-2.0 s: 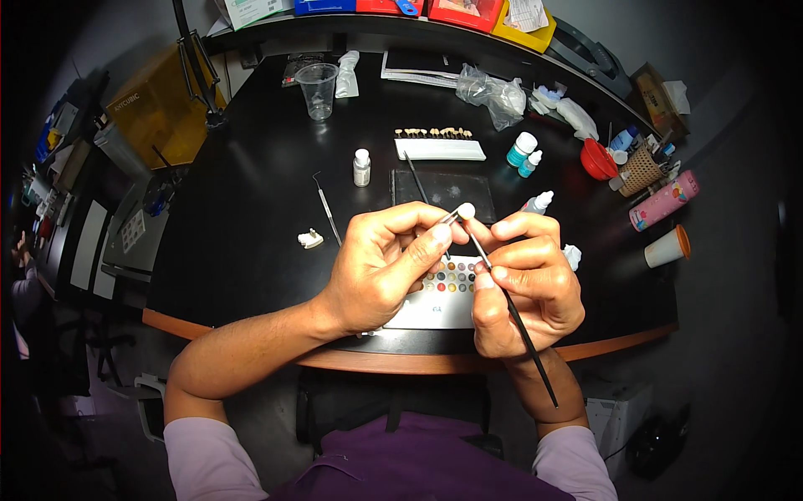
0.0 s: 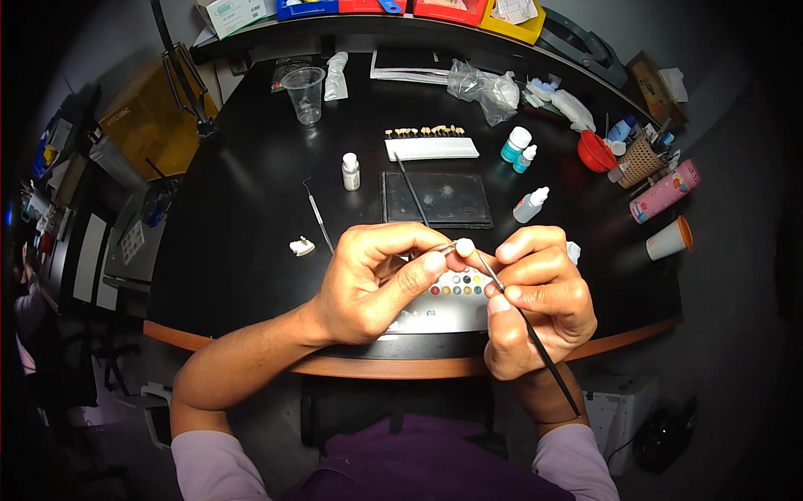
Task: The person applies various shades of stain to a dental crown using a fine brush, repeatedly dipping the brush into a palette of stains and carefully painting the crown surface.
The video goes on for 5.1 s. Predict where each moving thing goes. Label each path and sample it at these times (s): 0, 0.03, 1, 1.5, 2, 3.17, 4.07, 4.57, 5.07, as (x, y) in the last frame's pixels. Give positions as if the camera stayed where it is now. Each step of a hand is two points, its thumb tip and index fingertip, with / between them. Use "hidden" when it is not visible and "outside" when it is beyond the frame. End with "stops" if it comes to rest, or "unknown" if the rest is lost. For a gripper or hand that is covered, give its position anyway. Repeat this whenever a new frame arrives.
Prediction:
fine black-handled stain brush: (528, 328) (531, 328) (532, 326) (539, 327) (559, 347) (548, 346) (573, 293) (539, 321) (523, 343)
metal tweezers: (438, 250) (440, 249) (437, 246) (439, 250) (433, 226) (439, 252) (449, 264) (435, 288) (428, 297)
ivory dental crown: (464, 247) (466, 246) (461, 242) (463, 247) (454, 223) (467, 255) (461, 275) (436, 309) (430, 316)
left hand: (436, 260)/(458, 256) (437, 261)/(457, 257) (436, 259)/(452, 259) (438, 263)/(455, 262) (428, 234)/(444, 239) (437, 263)/(452, 242) (437, 264)/(457, 251) (417, 295)/(431, 285) (411, 306)/(424, 292)
right hand: (489, 289)/(511, 293) (491, 291)/(513, 293) (488, 283)/(507, 287) (498, 296)/(520, 295) (525, 327)/(527, 323) (510, 333)/(510, 326) (528, 293)/(523, 279) (491, 320)/(502, 322) (475, 338)/(484, 336)

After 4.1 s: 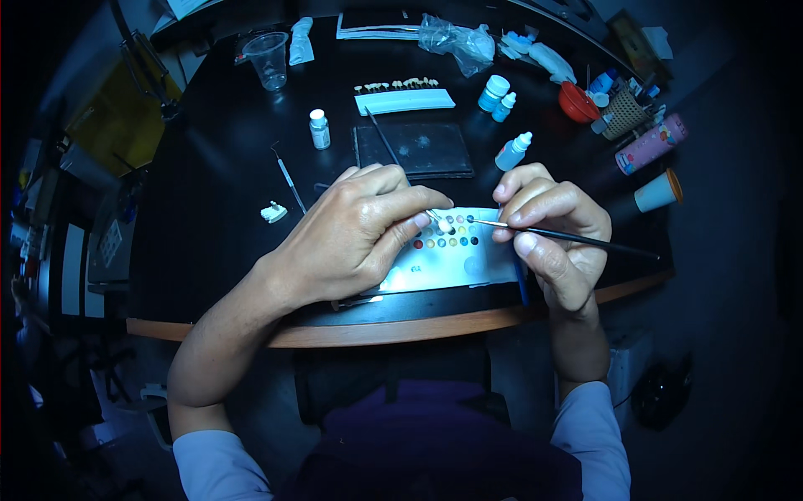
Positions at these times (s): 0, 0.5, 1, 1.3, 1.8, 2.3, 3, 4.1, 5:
fine black-handled stain brush: (568, 237) (534, 269) (519, 293) (517, 295) (518, 299) (512, 298) (516, 299) (490, 308) (489, 311)
metal tweezers: (429, 214) (416, 241) (410, 251) stops
ivory dental crown: (444, 225) (420, 264) (414, 272) stops
left hand: (416, 215)/(437, 200) (397, 251)/(412, 238) (391, 262)/(405, 247) (393, 263)/(407, 246) (393, 267)/(407, 248) (393, 264)/(397, 248) (388, 274)/(416, 246) (390, 264)/(395, 246) (389, 266)/(400, 246)
right hand: (519, 239)/(512, 223) (481, 271)/(493, 272) (466, 292)/(475, 289) (462, 293)/(471, 290) (461, 297)/(469, 295) (462, 294)/(471, 294) (466, 298)/(470, 294) (436, 302)/(435, 301) (433, 305)/(434, 304)

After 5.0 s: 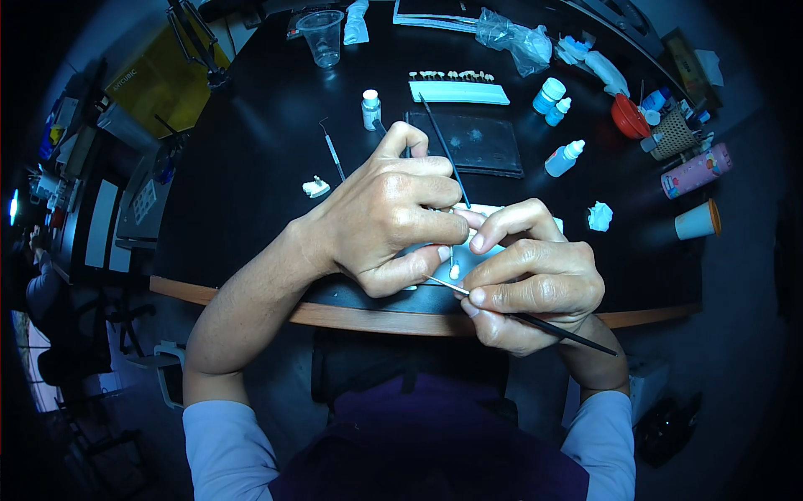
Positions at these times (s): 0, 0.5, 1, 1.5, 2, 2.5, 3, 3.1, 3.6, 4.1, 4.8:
fine black-handled stain brush: (524, 317) (523, 319) (558, 307) (553, 314) (554, 313) (553, 311) (554, 311) (554, 311) stops
ivory dental crown: (454, 272) (453, 271) (449, 281) stops
left hand: (429, 256)/(443, 238) (428, 258)/(444, 238) (424, 266)/(453, 243) (422, 266)/(458, 241) (422, 268)/(459, 241) (422, 267)/(462, 241) (422, 270)/(459, 242) (419, 271)/(459, 242) (425, 269)/(444, 247) stops
right hand: (469, 303)/(471, 302) (469, 300)/(472, 301) (508, 302)/(518, 302) (501, 304)/(502, 304) (501, 303)/(502, 305) (499, 304)/(506, 301) (502, 299)/(507, 299) unknown

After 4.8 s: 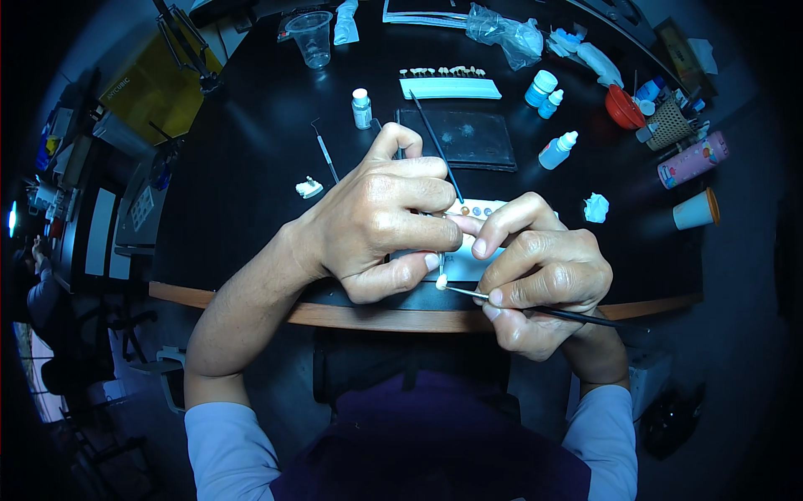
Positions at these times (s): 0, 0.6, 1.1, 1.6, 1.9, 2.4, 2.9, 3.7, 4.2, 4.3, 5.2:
fine black-handled stain brush: (548, 311) (548, 312) (570, 285) (560, 284) (594, 263) (592, 254) (586, 256) (562, 276) stops
metal tweezers: (442, 259) (441, 257) (455, 232) (451, 232) (451, 181) (414, 134) (420, 137) (470, 184) stops
ivory dental crown: (442, 282) (441, 280) (458, 250) (455, 250) (463, 196) (432, 139) (441, 141) (496, 178) stops
left hand: (415, 269)/(442, 242) (408, 264)/(448, 239) (441, 243)/(463, 228) (440, 240)/(459, 224) (426, 182)/(446, 164) (399, 138)/(408, 119) (408, 144)/(416, 125) (475, 206)/(488, 186) (475, 210)/(489, 192) stops
right hand: (496, 303)/(497, 301) (494, 304)/(497, 303) (518, 277)/(529, 279) (508, 280)/(518, 277) (542, 243)/(555, 241) (542, 220)/(552, 218) (538, 220)/(547, 224) (521, 225)/(547, 236) (519, 226)/(545, 237) (521, 227)/(543, 235) (521, 225)/(542, 231)

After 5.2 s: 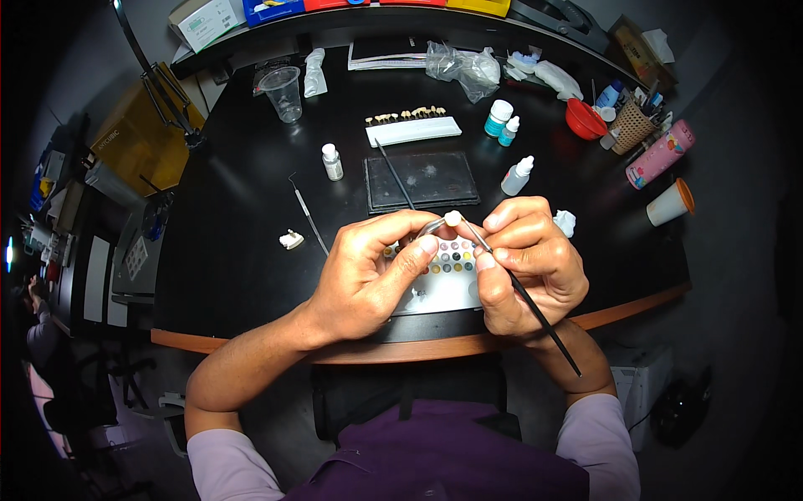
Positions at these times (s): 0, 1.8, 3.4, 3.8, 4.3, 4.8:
fine black-handled stain brush: (526, 294) (524, 298) (554, 252) (562, 241) (528, 248) (496, 263)
metal tweezers: (430, 227) (429, 228) (367, 203) (313, 284) (316, 313) (366, 231)
ivory dental crown: (453, 218) (452, 219) (387, 204) (343, 286) (341, 313) (393, 236)
tooth shade guide tab: (364, 325) (364, 325) (364, 325) (364, 325) (362, 330) (406, 261)
left hand: (431, 245)/(449, 232) (433, 246)/(447, 229) (359, 205)/(363, 205) (326, 315)/(320, 292) (338, 328)/(334, 312) (380, 256)/(381, 238)
right hand: (477, 256)/(495, 259) (477, 257)/(492, 259) (514, 211)/(528, 211) (518, 196)/(524, 182) (481, 203)/(462, 194) (411, 266)/(422, 262)

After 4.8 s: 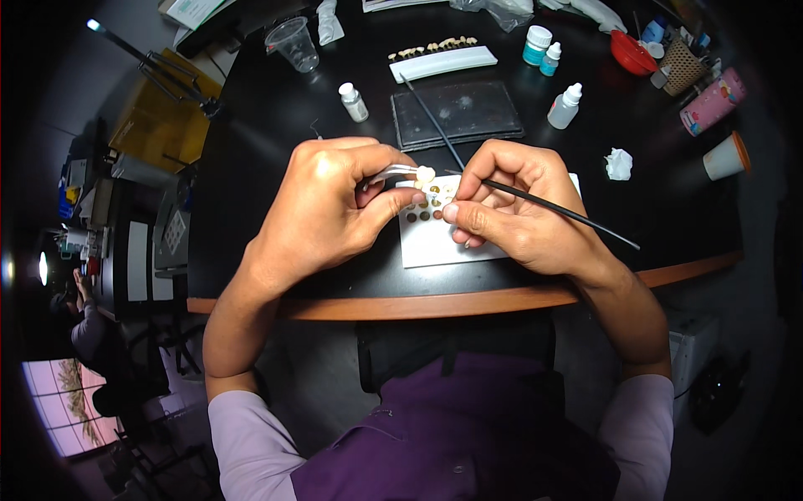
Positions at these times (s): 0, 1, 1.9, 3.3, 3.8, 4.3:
fine black-handled stain brush: (546, 204) (548, 202) (550, 206) (487, 187) (543, 271) (542, 274)
metal tweezers: (393, 170) (391, 171) (387, 171) (377, 155) (387, 166) (390, 163)
ivory dental crown: (425, 174) (420, 171) (417, 175) (407, 157) (417, 170) (419, 167)
tooth shade guide tab: (438, 202) (442, 187) (443, 189) (417, 269) stops
left hand: (411, 197)/(410, 177) (388, 177)/(400, 157) (381, 182)/(404, 150) (365, 166)/(382, 140) (371, 174)/(390, 148) (372, 174)/(390, 148)
right hand: (446, 208)/(460, 203) (457, 200)/(473, 195) (458, 202)/(469, 198) (478, 232)/(479, 218) (506, 256)/(504, 247) (501, 256)/(499, 249)

